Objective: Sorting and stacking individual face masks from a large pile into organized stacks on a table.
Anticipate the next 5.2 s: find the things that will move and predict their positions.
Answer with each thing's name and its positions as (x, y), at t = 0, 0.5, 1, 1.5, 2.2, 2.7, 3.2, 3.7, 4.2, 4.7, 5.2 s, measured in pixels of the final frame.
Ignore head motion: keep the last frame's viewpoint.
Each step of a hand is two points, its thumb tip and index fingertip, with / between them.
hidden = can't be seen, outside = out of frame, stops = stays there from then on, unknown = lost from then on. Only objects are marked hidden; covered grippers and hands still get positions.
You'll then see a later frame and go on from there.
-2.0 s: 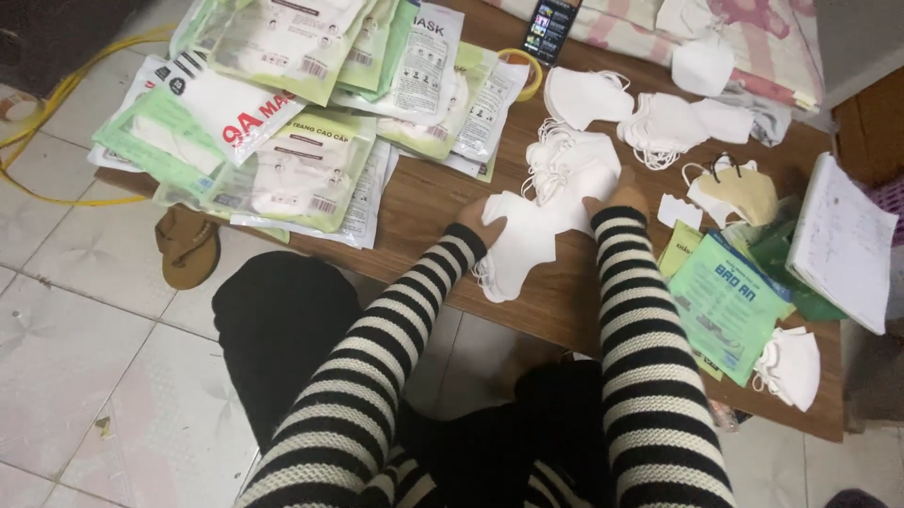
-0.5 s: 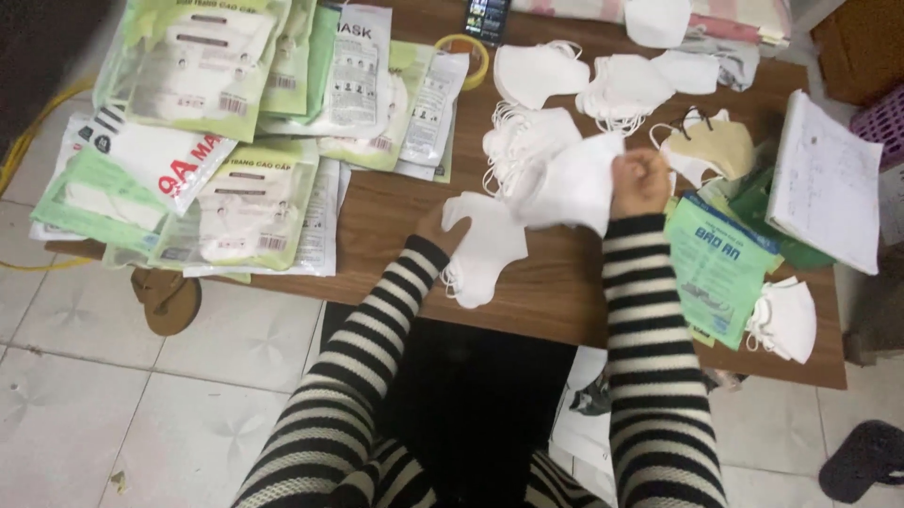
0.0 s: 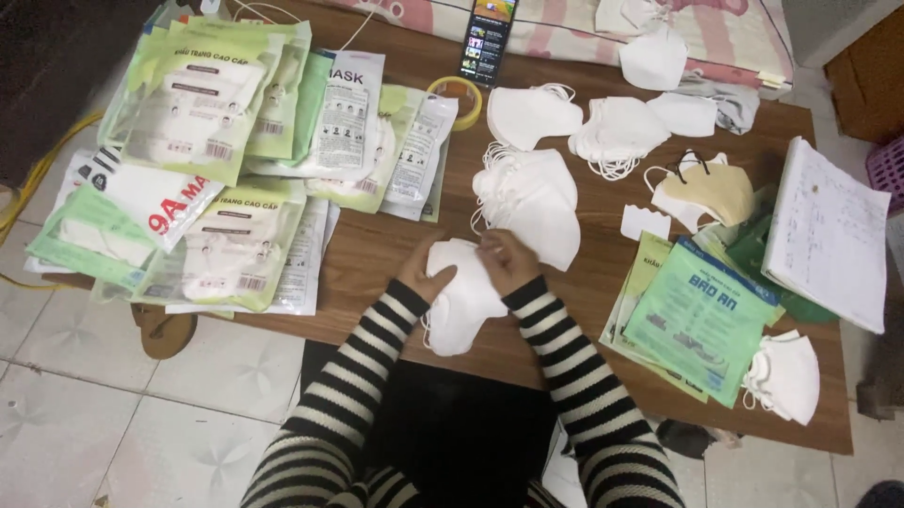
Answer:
stack of white face masks: (460, 299) (463, 299) (450, 299) (456, 299) (455, 299) (465, 307) (462, 308) (460, 300) (444, 297) (453, 329) (438, 316)
white face mask: (540, 219) (532, 219) (517, 277) hidden hidden hidden hidden hidden hidden hidden hidden
white face mask: hidden hidden hidden (523, 226) (543, 227) (471, 308) (466, 309) hidden hidden hidden hidden
white face mask: hidden hidden hidden hidden hidden (531, 222) (531, 222) (531, 224) (549, 224) (459, 332) hidden
left hand: (455, 265)/(441, 233) (449, 274)/(457, 264) (439, 261)/(446, 261) (440, 263)/(447, 268) (441, 266)/(445, 265) (441, 268)/(449, 268) (449, 273)/(455, 271) (444, 273)/(448, 267) (405, 271)/(415, 261) (422, 290)/(436, 282) (411, 286)/(420, 274)
right hand: (478, 251)/(483, 235) (538, 243)/(577, 214) (544, 260)/(561, 253) (549, 235)/(562, 230) (584, 226)/(588, 223) (505, 281)/(510, 273) (492, 277)/(498, 273) (537, 236)/(581, 211) (583, 228)/(593, 223) (490, 304)/(496, 296) (507, 270)/(515, 265)

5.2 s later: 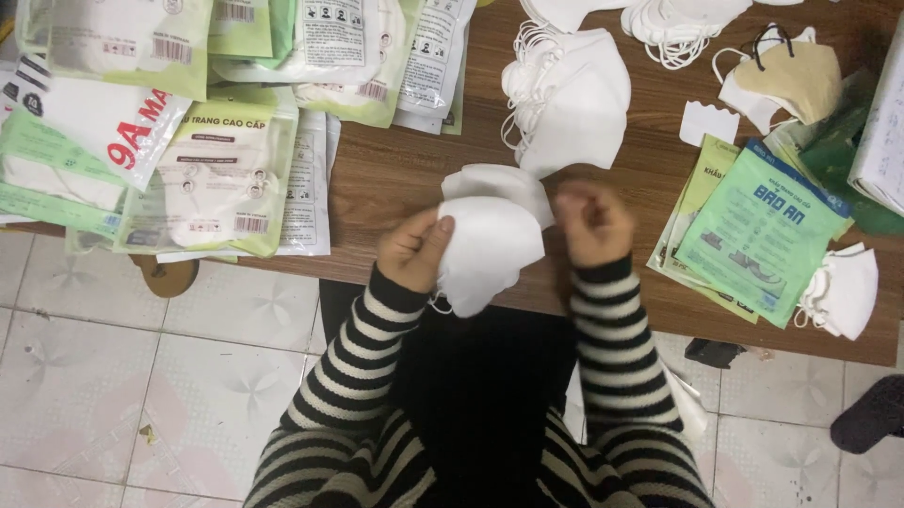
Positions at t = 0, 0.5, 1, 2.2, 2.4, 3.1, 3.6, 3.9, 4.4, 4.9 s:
stack of white face masks: (483, 251) (472, 247) (453, 231) (426, 252) (430, 247) (453, 255) (461, 260) (461, 261) (474, 275) (474, 266)
white face mask: hidden hidden hidden hidden hidden (569, 165) (569, 166) (569, 165) (491, 274) hidden
left hand: (450, 218)/(458, 202) (429, 207)/(439, 195) (416, 201)/(425, 191) (377, 203)/(384, 184) (381, 202)/(386, 187) (417, 207)/(419, 193) (424, 214)/(428, 200) (422, 218)/(430, 205) (443, 227)/(449, 212) (455, 230)/(462, 213)
right hand: (557, 190)/(565, 182) (586, 116)/(624, 79) (641, 100)/(652, 96) (502, 215)/(534, 166) (492, 210)/(524, 164) (598, 175)/(638, 143) (590, 164)/(633, 126) (604, 151)/(622, 134) (510, 226)/(515, 215) (532, 205)/(533, 197)

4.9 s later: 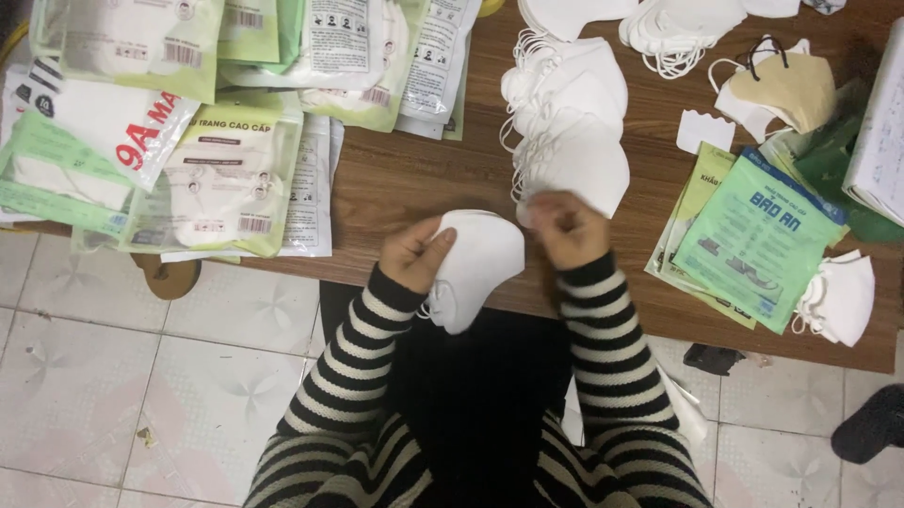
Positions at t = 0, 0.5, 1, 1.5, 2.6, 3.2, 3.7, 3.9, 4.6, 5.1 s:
stack of white face masks: (472, 264) (477, 257) (462, 240) (480, 265) (474, 263) (471, 258) (471, 261) (467, 261) (475, 276) (477, 267)
white face mask: (579, 169) (575, 171) (566, 224) (484, 265) hidden hidden hidden hidden hidden hidden
white face mask: hidden hidden hidden (573, 170) (573, 170) (567, 169) (570, 172) (582, 176) (477, 282) hidden
left hand: (453, 228)/(461, 212) (446, 216)/(451, 200) (437, 208)/(441, 193) (453, 225)/(459, 209) (450, 221)/(456, 206) (449, 218)/(454, 203) (450, 221)/(457, 207) (446, 221)/(453, 209) (465, 233)/(466, 214) (457, 225)/(459, 209)
right hand: (530, 206)/(531, 198) (589, 175)/(633, 141) (610, 181)/(623, 169) (512, 222)/(515, 211) (575, 165)/(595, 152) (615, 155)/(620, 144) (621, 153)/(622, 159) (644, 153)/(648, 150) (494, 222)/(495, 219) (586, 178)/(633, 142)

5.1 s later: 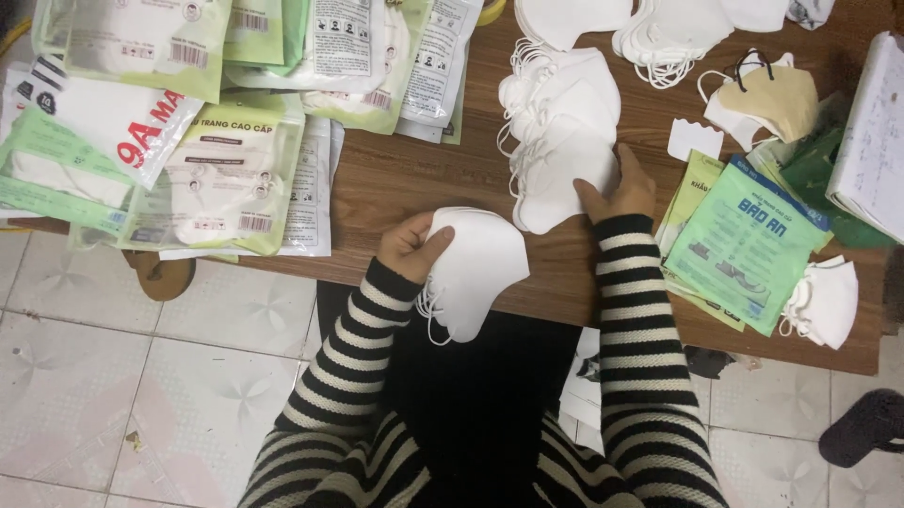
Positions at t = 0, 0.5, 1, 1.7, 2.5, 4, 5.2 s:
stack of white face masks: (473, 268) (462, 260) (474, 275) (474, 266) (449, 269) (477, 244) (468, 252)
white face mask: (565, 178) (576, 192) (483, 279) hidden hidden hidden hidden
white face mask: hidden hidden (565, 170) (558, 172) (527, 256) hidden hidden
left hand: (453, 227)/(455, 211) (442, 221)/(443, 206) (459, 231)/(460, 215) (455, 227)/(457, 210) (438, 228)/(437, 211) (458, 206)/(454, 189) (452, 212)/(457, 196)
right hand: (579, 183)/(625, 149) (625, 168)/(635, 161) (496, 237)/(502, 228) (565, 174)/(612, 134) (539, 200)/(548, 186) (561, 167)/(601, 128) (567, 157)/(590, 132)

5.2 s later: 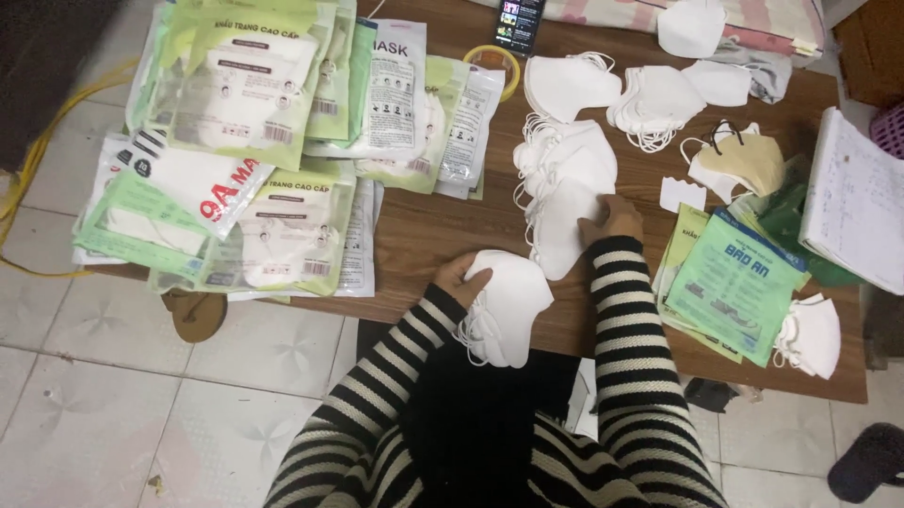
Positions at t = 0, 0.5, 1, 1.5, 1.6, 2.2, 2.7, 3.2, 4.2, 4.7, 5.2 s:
white face mask: (565, 226) (565, 224) (583, 276) (514, 296) (516, 297) hidden hidden hidden hidden hidden hidden
white face mask: hidden hidden hidden (583, 216) (583, 216) (573, 227) (602, 235) (516, 306) hidden hidden hidden
white face mask: hidden hidden hidden hidden hidden hidden hidden (579, 218) (605, 244) (520, 305) hidden
left hand: (490, 268)/(492, 253) (495, 266)/(498, 254) (497, 262)/(497, 250) (503, 260)/(501, 248) (506, 265)/(499, 249) (504, 266)/(501, 252) (504, 265)/(502, 251) (505, 271)/(502, 254) (504, 271)/(502, 252) (509, 276)/(489, 241) (499, 282)/(507, 266)
right hand: (585, 219)/(604, 198) (585, 219)/(603, 197) (587, 245)/(598, 218) (518, 274)/(526, 253) (521, 274)/(528, 252) (588, 219)/(616, 186) (662, 207)/(664, 203) (529, 267)/(530, 262) (622, 218)/(627, 214) (526, 272)/(530, 272) (591, 201)/(628, 172)

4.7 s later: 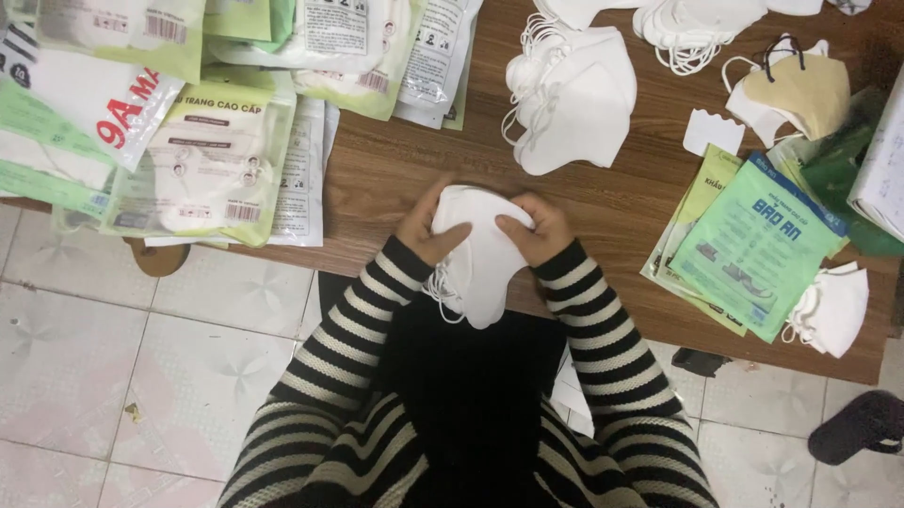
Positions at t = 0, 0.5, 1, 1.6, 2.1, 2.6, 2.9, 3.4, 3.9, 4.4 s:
white face mask: (579, 124) (572, 120) (586, 121) (493, 247) (529, 265) (493, 269) hidden hidden hidden hidden
white face mask: hidden hidden hidden (571, 115) (571, 115) (571, 115) (571, 115) (566, 117) (530, 234) (483, 267)
left hand: (469, 221)/(450, 176) (461, 227)/(471, 208) (460, 228)/(468, 206) (461, 208)/(475, 212) (456, 207)/(466, 196) (469, 220)/(482, 208) (445, 208)/(461, 199) (442, 202)/(458, 195) (438, 202)/(451, 195) (459, 219)/(466, 207)
right hand: (496, 216)/(501, 215) (586, 130)/(637, 93) (628, 123)/(647, 110) (522, 214)/(530, 206) (553, 218)/(562, 208) (519, 225)/(527, 220) (577, 158)/(584, 160) (596, 121)/(625, 98) (550, 183)/(562, 172) (493, 220)/(494, 215)

